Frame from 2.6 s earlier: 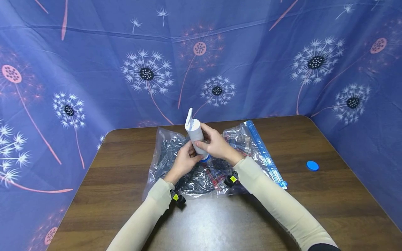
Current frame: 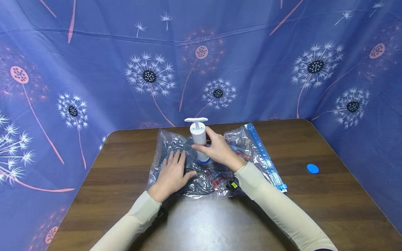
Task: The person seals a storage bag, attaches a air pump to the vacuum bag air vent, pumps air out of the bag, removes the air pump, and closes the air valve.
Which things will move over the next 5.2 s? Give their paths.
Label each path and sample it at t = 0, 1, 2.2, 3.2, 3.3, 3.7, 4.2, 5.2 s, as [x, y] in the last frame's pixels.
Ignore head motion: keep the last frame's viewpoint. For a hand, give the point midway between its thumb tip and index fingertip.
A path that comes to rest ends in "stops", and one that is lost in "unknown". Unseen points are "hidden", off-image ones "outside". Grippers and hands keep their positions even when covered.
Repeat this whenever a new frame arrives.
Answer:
white hand air pump: [200, 141] [216, 129] [266, 132] [275, 138] [276, 138] [260, 135] stops
right hand: [197, 137] [220, 119] [286, 118] unknown

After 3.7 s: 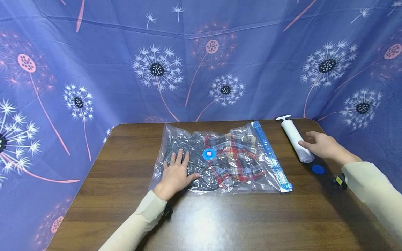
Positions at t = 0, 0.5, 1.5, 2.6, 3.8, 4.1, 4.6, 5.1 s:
round blue valve cap: [318, 169] [318, 169] [320, 169] [272, 141] [209, 150] [207, 153] stops
right hand: [311, 137] [326, 156] [324, 169] [272, 141] [210, 152] [209, 155] stops

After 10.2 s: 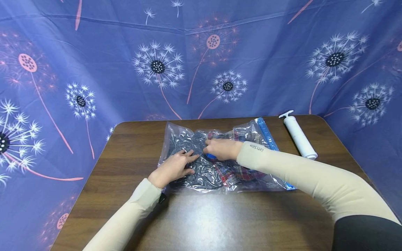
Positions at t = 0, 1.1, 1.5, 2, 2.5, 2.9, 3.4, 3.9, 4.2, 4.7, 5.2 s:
round blue valve cap: [210, 156] [208, 154] [209, 153] [209, 152] [211, 154] [210, 154] [211, 154] [210, 154] [212, 155] [212, 148] [212, 148]
right hand: [214, 155] [212, 155] [214, 155] [212, 155] [214, 155] [213, 155] [213, 155] [212, 154] [213, 158] [237, 166] [243, 162]

